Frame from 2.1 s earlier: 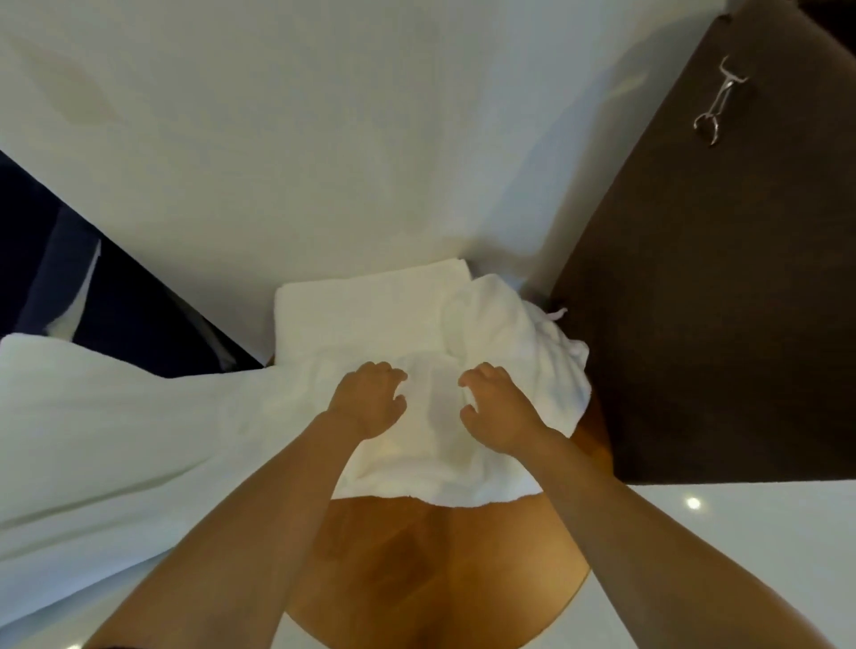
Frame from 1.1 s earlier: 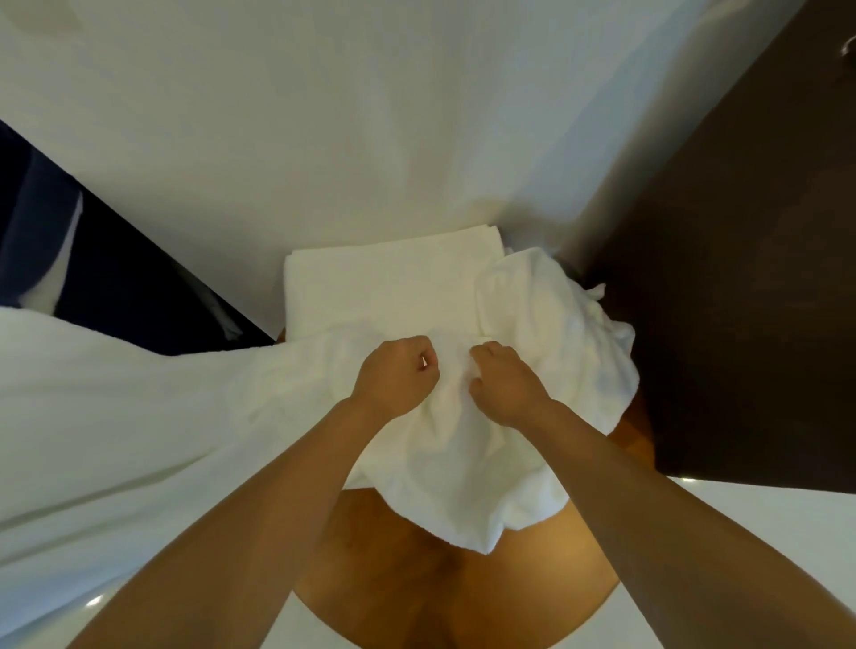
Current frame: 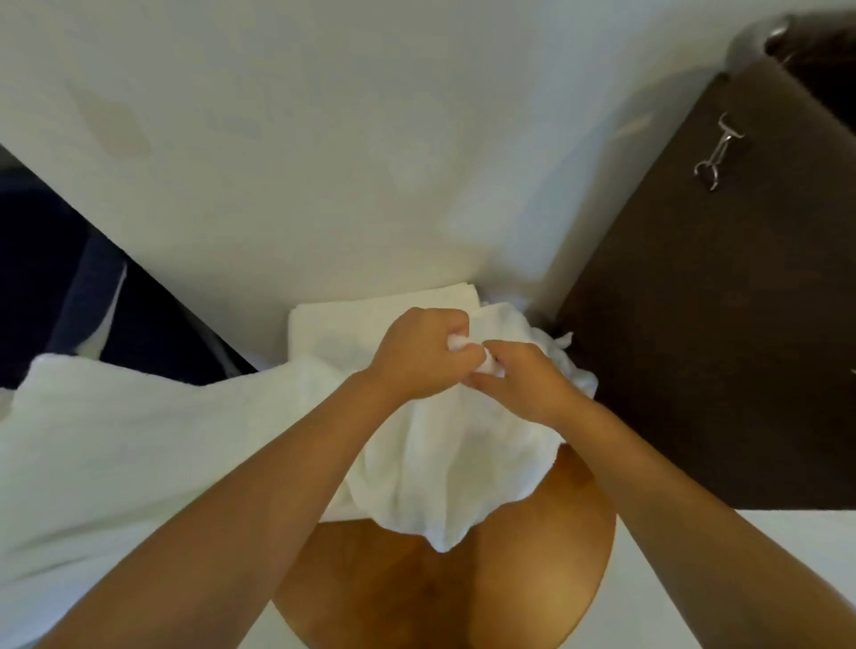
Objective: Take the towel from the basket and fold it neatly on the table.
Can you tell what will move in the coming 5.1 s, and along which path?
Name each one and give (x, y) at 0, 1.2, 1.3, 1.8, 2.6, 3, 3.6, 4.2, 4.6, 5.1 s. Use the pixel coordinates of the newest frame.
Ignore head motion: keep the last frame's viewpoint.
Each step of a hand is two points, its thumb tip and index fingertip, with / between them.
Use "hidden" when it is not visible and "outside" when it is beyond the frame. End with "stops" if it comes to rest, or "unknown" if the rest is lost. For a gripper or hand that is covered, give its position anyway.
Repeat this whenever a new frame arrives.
white towel: (421, 448) (433, 448) (440, 444) (408, 463) (427, 482) (410, 467) (404, 470) (394, 509) (400, 515) (388, 486)
left hand: (475, 344)/(452, 353) (392, 95)/(409, 96) (401, 96)/(398, 121) (427, 64)/(407, 8) (428, 184)/(416, 169) (335, 161)/(320, 150) (329, 248)/(242, 279) (390, 180)/(369, 246) (419, 188)/(386, 266) (300, 180)/(236, 270)
right hand: (466, 363)/(475, 343) (440, 45)/(479, 58) (440, 75)/(468, 88) (450, 124)/(532, 143) (427, 171)/(473, 165) (461, 181)/(552, 187) (489, 114)/(577, 156) (425, 138)/(471, 199) (399, 276)/(388, 234) (549, 98)/(609, 133)

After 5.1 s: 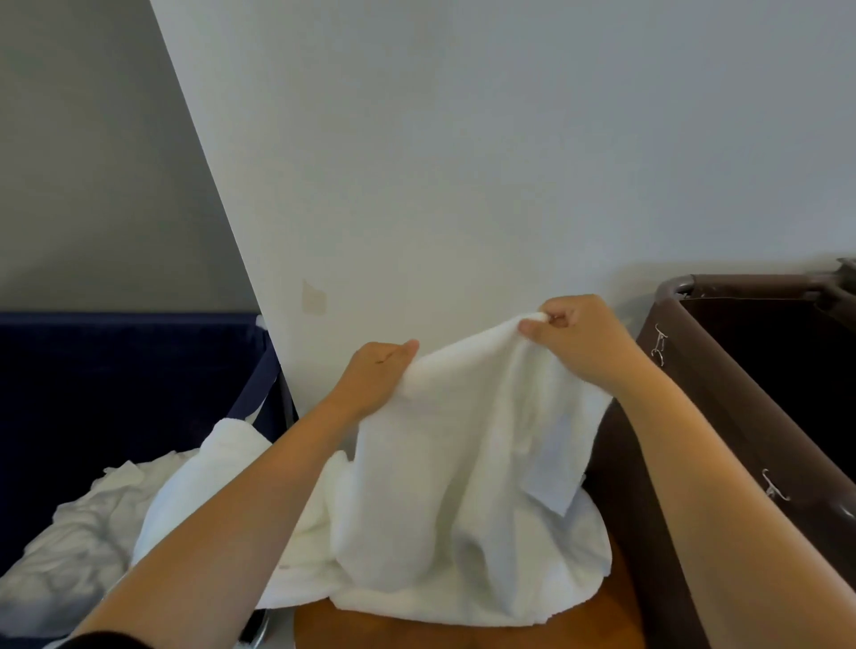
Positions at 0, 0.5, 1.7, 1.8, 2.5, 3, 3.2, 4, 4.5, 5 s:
white towel: (435, 488) (437, 483) (424, 472) (425, 470) (439, 484) (434, 490) (434, 507) (433, 506) (452, 526) (454, 534)
left hand: (419, 337)/(390, 368) (458, 342)/(431, 382) (448, 316)/(415, 355) (424, 320)/(392, 353) (458, 314)/(427, 353) (434, 332)/(402, 359) (501, 342)/(468, 375) (474, 371)/(449, 382) (463, 381)/(450, 398) (455, 399)/(478, 389)
right hand: (517, 319)/(537, 333) (511, 294)/(540, 323) (496, 311)/(513, 332) (522, 305)/(540, 326) (506, 349)/(507, 343) (529, 347)/(539, 357) (457, 390)/(454, 376) (501, 364)/(513, 383) (487, 407)/(479, 388) (472, 398)/(488, 413)

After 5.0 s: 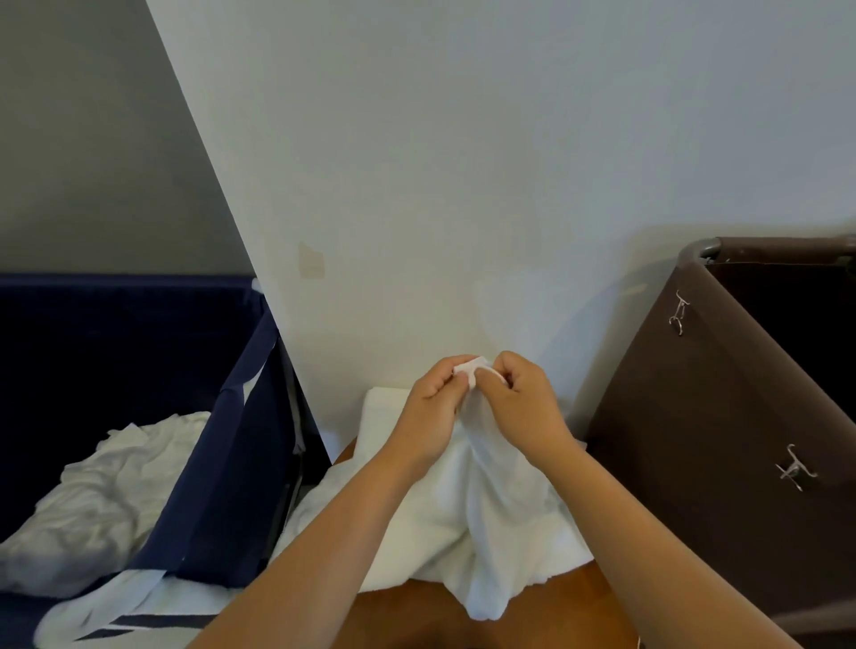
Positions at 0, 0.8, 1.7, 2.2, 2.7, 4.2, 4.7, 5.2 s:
white towel: (461, 508) (441, 497) (422, 485) (420, 483) (420, 479) (455, 260) (487, 223) (457, 220)
left hand: (463, 370)/(489, 360) (384, 396)/(386, 411) (352, 393)/(365, 407) (334, 391)/(353, 395) (324, 387)/(342, 386) outside outside outside
right hand: (481, 368)/(499, 385) (454, 412)/(469, 427) (418, 418)/(416, 426) (426, 410)/(452, 419) (444, 391)/(466, 400) outside outside outside

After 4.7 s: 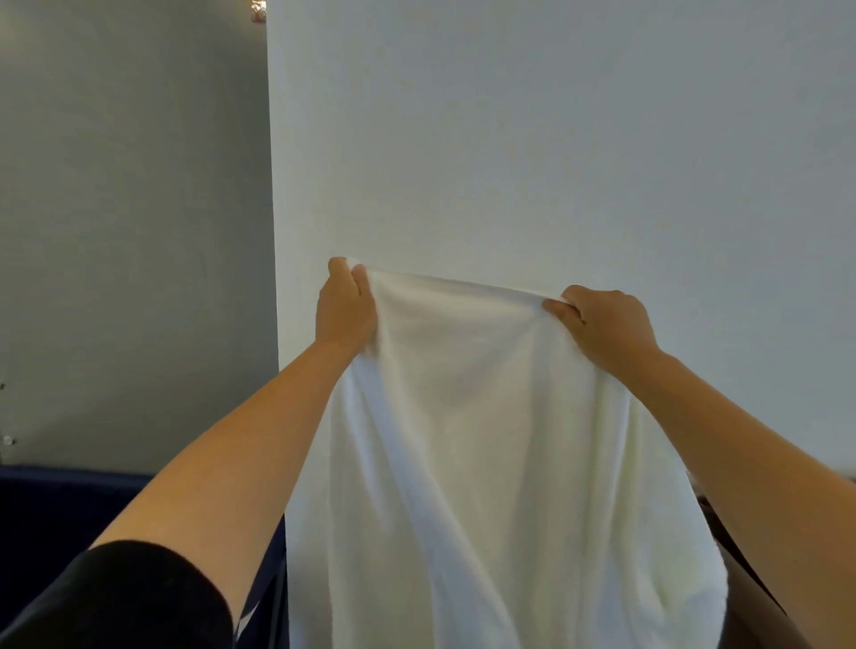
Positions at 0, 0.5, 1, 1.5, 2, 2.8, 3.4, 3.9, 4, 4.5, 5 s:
white towel: (502, 482) (477, 473) (470, 475) (470, 493) (466, 580) (449, 580) (453, 575) (454, 616) (456, 622) (439, 596) (438, 606)
left hand: (351, 261)/(353, 267) (361, 289)/(358, 292) (360, 302)/(349, 294) (360, 327)/(362, 329) (470, 446)/(467, 445) (446, 413)/(418, 414) (393, 414)/(367, 415) (465, 483)/(489, 481) (467, 476)/(479, 482) (427, 427)/(396, 427) (394, 425)/(397, 426)
right hand: (549, 297)/(579, 319) (542, 317)/(572, 337) (538, 331)/(570, 351) (518, 358)/(552, 379) (465, 426)/(483, 444) (469, 478)/(468, 493) (506, 420)/(545, 443) (440, 448)/(484, 466) (454, 450)/(485, 476) (491, 507)/(522, 516) (492, 512)/(538, 515)

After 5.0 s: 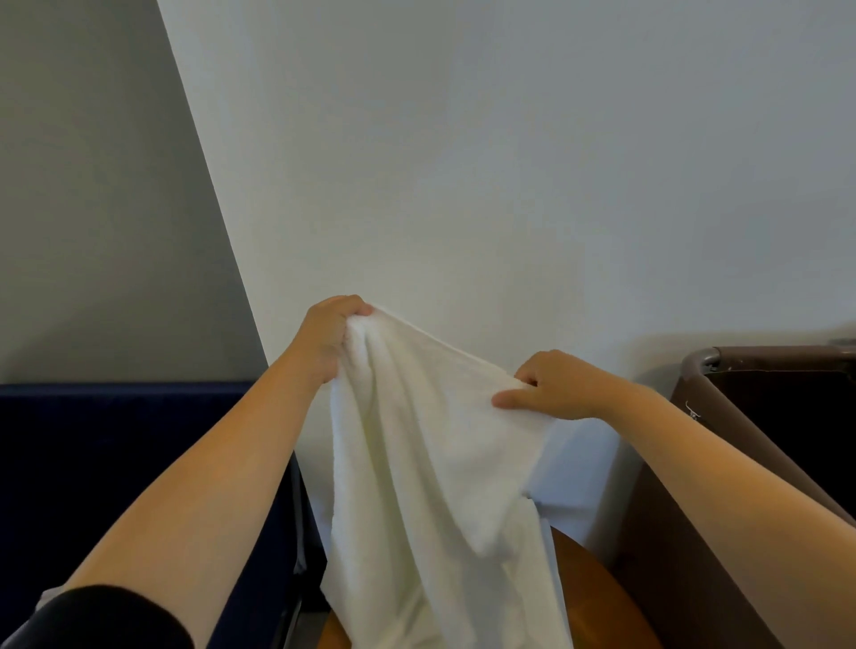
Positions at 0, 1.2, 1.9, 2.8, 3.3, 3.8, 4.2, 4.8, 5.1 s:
white towel: (435, 488) (387, 567) (406, 570) (418, 561) (413, 572) (426, 577) (442, 525) (437, 315) (434, 298)
left hand: (372, 310)/(374, 311) (455, 608)/(443, 592) (399, 483)/(393, 472) (398, 458)/(400, 457) (391, 461)/(383, 468) (364, 489)/(369, 490) (346, 394)/(361, 397) (245, 81)/(255, 92) (214, 28)/(243, 23)
right hand: (490, 394)/(541, 393) (462, 590)/(457, 584) (479, 617)/(481, 617) (489, 626)/(491, 622) (493, 624)/(495, 618) (519, 616)/(519, 605) (568, 453)/(565, 457) (650, 92)/(620, 94) (653, 17)/(621, 32)

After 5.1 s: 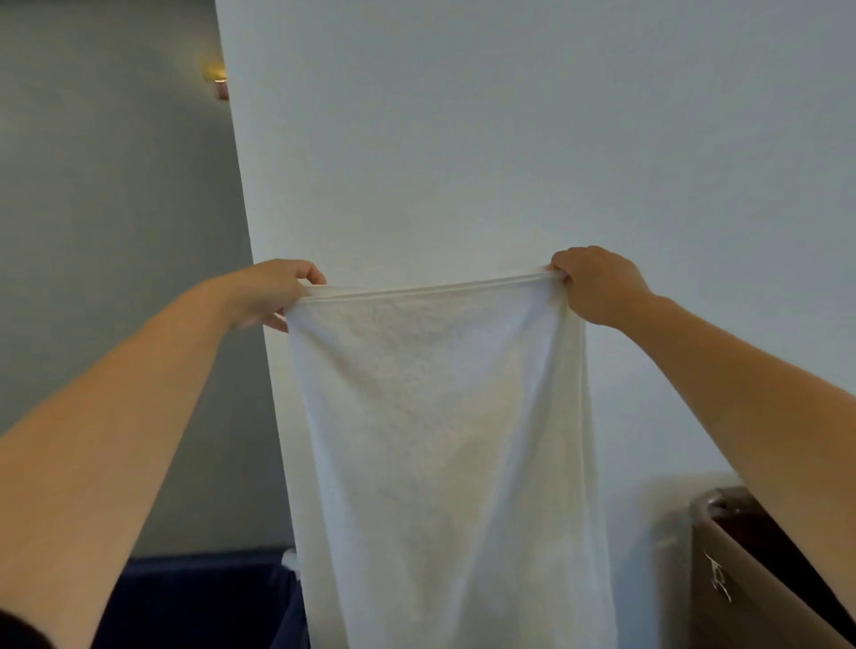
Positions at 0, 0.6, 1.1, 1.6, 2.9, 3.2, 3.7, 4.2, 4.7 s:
white towel: (455, 468) (475, 478) (471, 471) (451, 459) outside outside outside outside outside
left hand: (304, 298)/(325, 297) (314, 356)/(336, 376) (357, 368)/(311, 347) (353, 339)/(342, 342) outside outside outside outside outside
right hand: (580, 272)/(562, 278) (575, 278)/(567, 285) (568, 296)/(563, 307) (507, 336)/(536, 324) outside outside outside outside outside

